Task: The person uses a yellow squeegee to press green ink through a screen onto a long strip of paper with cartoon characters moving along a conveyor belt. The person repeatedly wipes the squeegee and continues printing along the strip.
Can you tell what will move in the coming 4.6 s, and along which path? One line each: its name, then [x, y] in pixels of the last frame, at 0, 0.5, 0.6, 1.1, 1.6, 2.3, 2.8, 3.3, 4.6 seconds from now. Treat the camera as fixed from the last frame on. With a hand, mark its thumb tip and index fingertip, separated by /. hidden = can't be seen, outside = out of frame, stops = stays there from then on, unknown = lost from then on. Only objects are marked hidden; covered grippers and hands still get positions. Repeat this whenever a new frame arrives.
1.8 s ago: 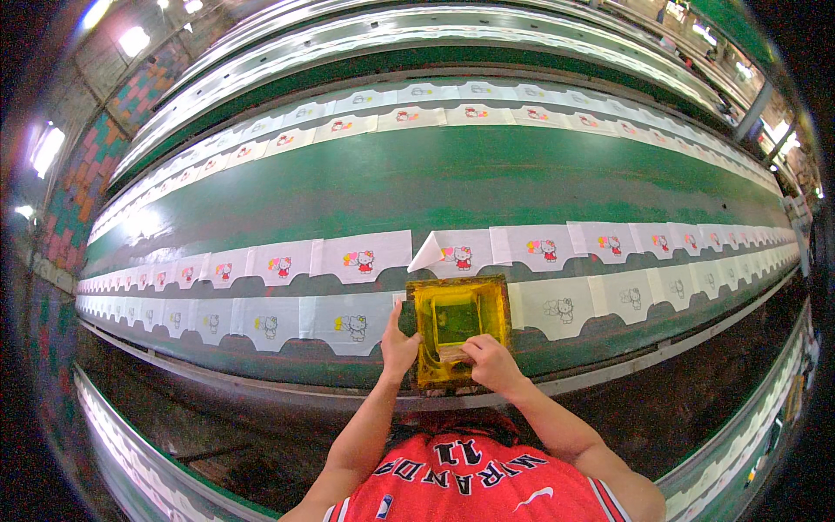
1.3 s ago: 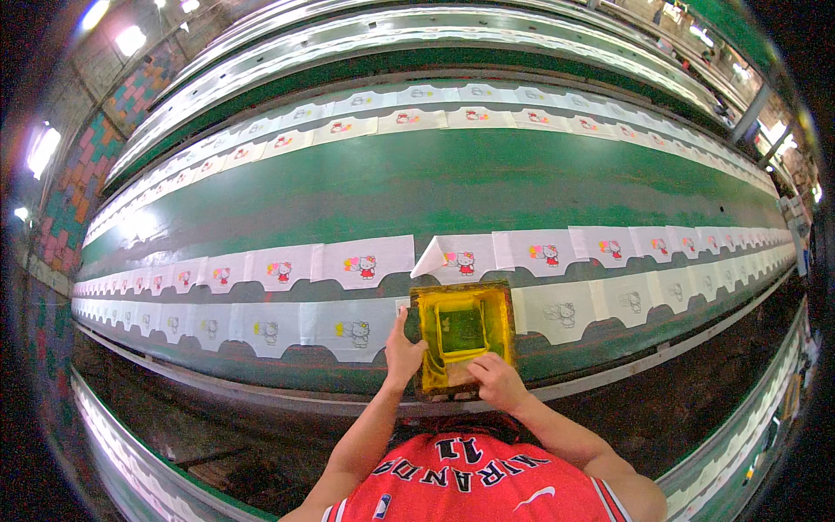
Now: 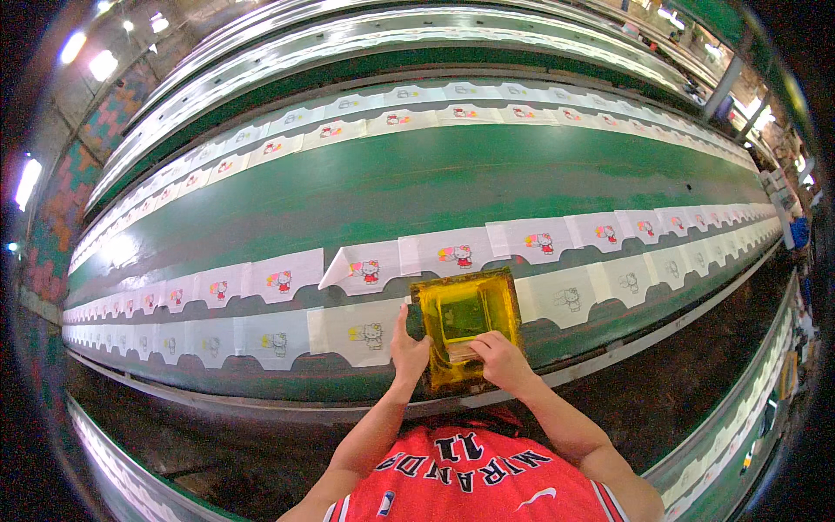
square yellow printing screen frame: [467, 329] [475, 328] [475, 328] [476, 330] [482, 323] [556, 311] [559, 310] [561, 310] [614, 295]
wooden-handled squeegee: [466, 348] [475, 350] [480, 356] [469, 295] [486, 347] [564, 328] [568, 330] [555, 286] [627, 306]
left hand: [427, 337]/[402, 304] [429, 332]/[408, 300] [432, 335]/[409, 301] [440, 335]/[414, 302] [443, 333]/[419, 301] [523, 319]/[499, 290] [527, 317]/[504, 290] [529, 319]/[506, 290] [594, 300]/[573, 276]
right hand: [485, 358]/[472, 344] [494, 359]/[483, 346] [498, 366]/[486, 353] [482, 301]/[473, 292] [504, 358]/[493, 344] [578, 333]/[569, 323] [580, 338]/[572, 327] [567, 289]/[559, 280] [638, 312]/[631, 301]

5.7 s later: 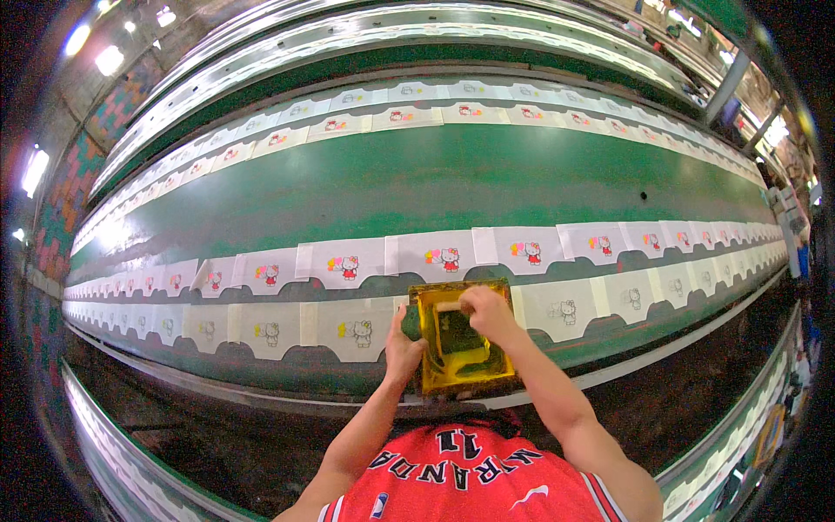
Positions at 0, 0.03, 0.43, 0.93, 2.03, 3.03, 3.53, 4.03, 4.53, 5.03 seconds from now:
square yellow printing screen frame: [463, 337] [462, 337] [461, 330] [542, 315] [553, 317] [552, 316] [608, 304] [615, 303] stops
wooden-handled squeegee: [457, 305] [456, 301] [459, 354] [544, 333] [553, 295] [558, 334] [619, 317] [629, 316] [616, 285] [625, 322]
left hand: [425, 340]/[403, 308] [425, 340]/[403, 308] [422, 334]/[398, 302] [507, 321]/[483, 292] [520, 323]/[498, 292] [522, 321]/[497, 292] [582, 309]/[563, 281] [592, 309]/[573, 282] stops
right hand: [472, 321]/[465, 313] [472, 314]/[464, 307] [478, 362]/[465, 348] [558, 341]/[551, 330] [565, 304]/[558, 294] [574, 343]/[565, 331] [630, 325]/[624, 312] [639, 322]/[634, 313] [625, 294]/[619, 283] [635, 326]/[630, 316]

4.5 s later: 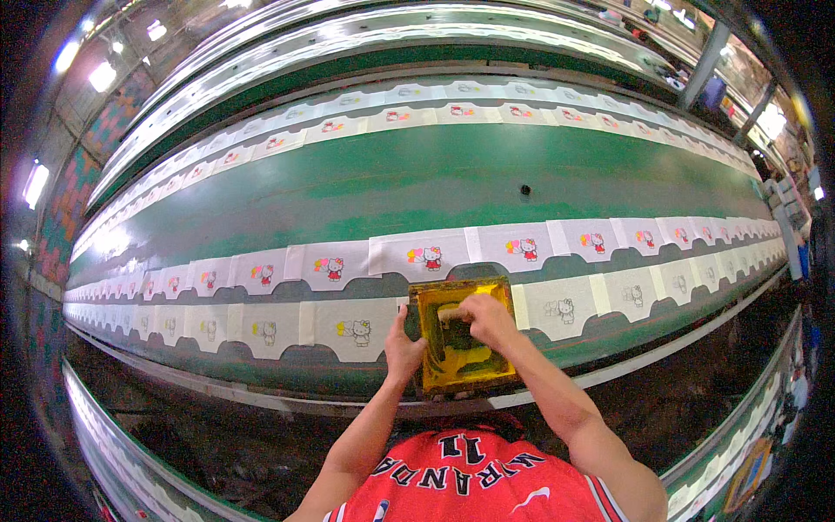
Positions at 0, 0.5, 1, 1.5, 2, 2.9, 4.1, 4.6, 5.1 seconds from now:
square yellow printing screen frame: [463, 335] [462, 333] [544, 318] [548, 321] [548, 321] [561, 317] [618, 308] [621, 307] [629, 301]
wooden-handled squeegee: [457, 312] [459, 359] [548, 338] [555, 339] [559, 350] [574, 339] [633, 333] [623, 282] [642, 316]
left hand: [422, 338]/[400, 307] [425, 337]/[402, 308] [506, 326]/[484, 295] [514, 326]/[493, 296] [511, 324]/[492, 295] [528, 323]/[508, 292] [592, 314]/[577, 288] [595, 313]/[578, 287] [606, 310]/[591, 282]
right hand: [473, 323]/[462, 309] [478, 365]/[466, 353] [563, 343]/[553, 332] [569, 346]/[560, 336] [573, 356]/[564, 345] [590, 345]/[582, 333] [644, 340]/[638, 328] [632, 291]/[626, 285] [652, 323]/[647, 313]

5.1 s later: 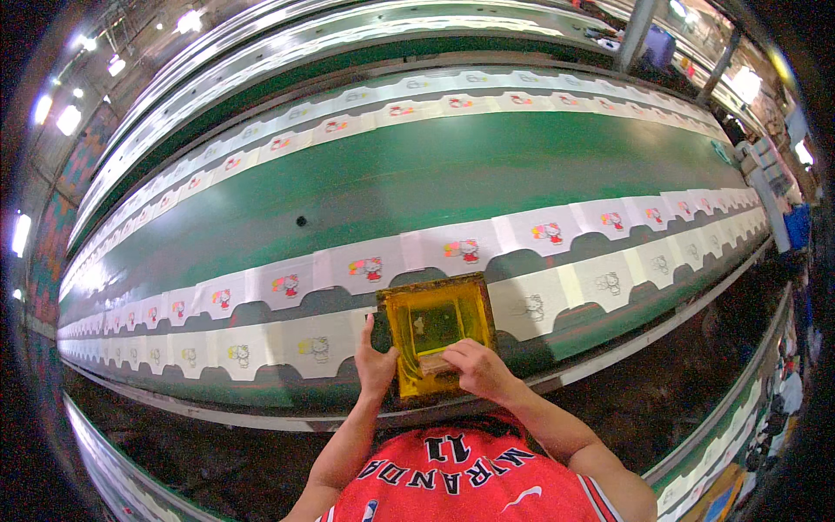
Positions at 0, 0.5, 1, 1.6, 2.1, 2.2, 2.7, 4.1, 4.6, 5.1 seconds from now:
square yellow printing screen frame: [438, 335] [516, 320] [517, 319] [523, 320] [536, 311] [555, 303] [596, 296] [613, 286] [647, 276] [646, 276]
wooden-handled squeegee: [438, 360] [526, 338] [530, 343] [518, 292] [546, 332] [565, 323] [608, 313] [627, 302] [662, 288] [657, 270]
left hand: [397, 347]/[371, 315] [479, 331]/[453, 301] [480, 330]/[455, 300] [487, 329]/[460, 302] [501, 322]/[476, 292] [521, 315]/[497, 286] [568, 305]/[547, 278] [589, 297]/[570, 271] [629, 285]/[612, 263] [628, 285]/[611, 262]
right hand: [462, 369]/[447, 356] [544, 344]/[533, 336] [549, 351]/[538, 340] [531, 299]/[522, 291] [564, 338]/[554, 326] [583, 331]/[573, 319] [621, 319]/[613, 309] [639, 307]/[633, 297] [670, 292]/[666, 283] [665, 272]/[660, 265]

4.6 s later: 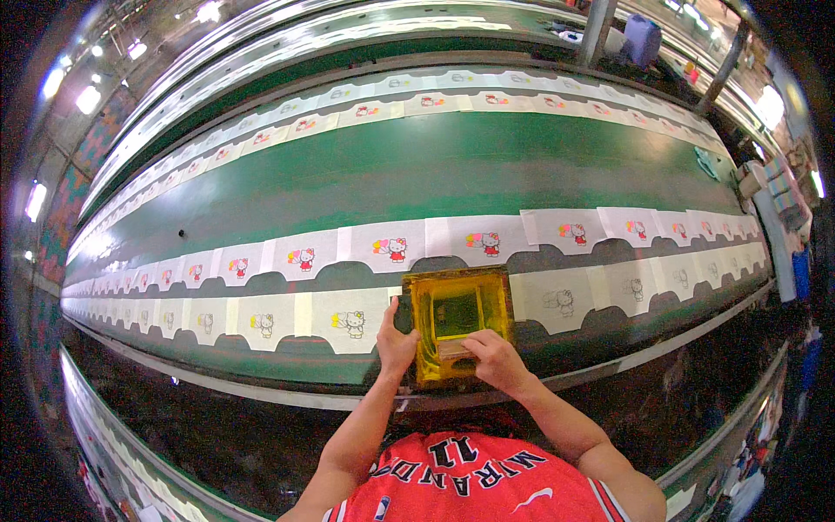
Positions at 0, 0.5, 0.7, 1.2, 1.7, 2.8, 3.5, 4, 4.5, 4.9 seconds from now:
square yellow printing screen frame: [458, 325] [458, 324] [461, 326] [461, 325] [482, 317] [547, 315] [548, 315] [611, 299] stops
wooden-handled squeegee: [457, 347] [455, 322] [453, 296] [453, 297] [485, 341] [558, 347] [559, 338] [625, 313] [631, 316] [630, 304]
left hand: [414, 332]/[393, 300] [415, 330]/[393, 298] [418, 330]/[396, 298] [419, 330]/[397, 299] [440, 327]/[417, 296] [511, 322]/[489, 291] [511, 321]/[489, 292] [583, 304]/[563, 278] [590, 306]/[574, 278] [591, 306]/[574, 278]
right hand: [478, 357]/[465, 343] [475, 326]/[463, 315] [471, 310]/[460, 298] [471, 309]/[460, 299] [506, 350]/[494, 336] [572, 356]/[564, 343] [571, 348]/[563, 336] [636, 320]/[630, 309] [641, 323]/[635, 313] [642, 309]/[637, 300]

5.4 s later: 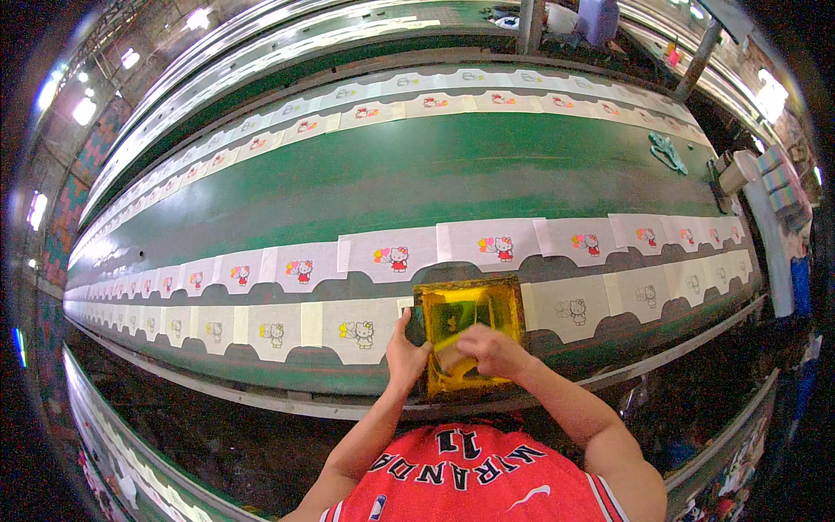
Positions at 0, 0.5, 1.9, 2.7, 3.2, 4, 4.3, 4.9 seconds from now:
square yellow printing screen frame: [470, 335] [472, 335] [563, 324] [564, 324] [631, 305] [634, 306] [634, 309] [651, 301]
wooden-handled squeegee: [455, 352] [467, 325] [575, 361] [571, 345] [642, 320] [642, 335] [633, 279] [665, 319]
left hand: [428, 342]/[405, 309] [429, 342]/[407, 309] [525, 331]/[505, 298] [528, 331]/[507, 298] [605, 311]/[590, 281] [609, 318]/[592, 288] [610, 315]/[593, 288] [630, 311]/[615, 283]
right hand: [473, 356]/[462, 349] [485, 334]/[476, 324] [589, 369]/[581, 355] [581, 360]/[578, 343] [652, 328]/[647, 317] [651, 345]/[647, 330] [642, 286]/[638, 276] [673, 328]/[670, 315]

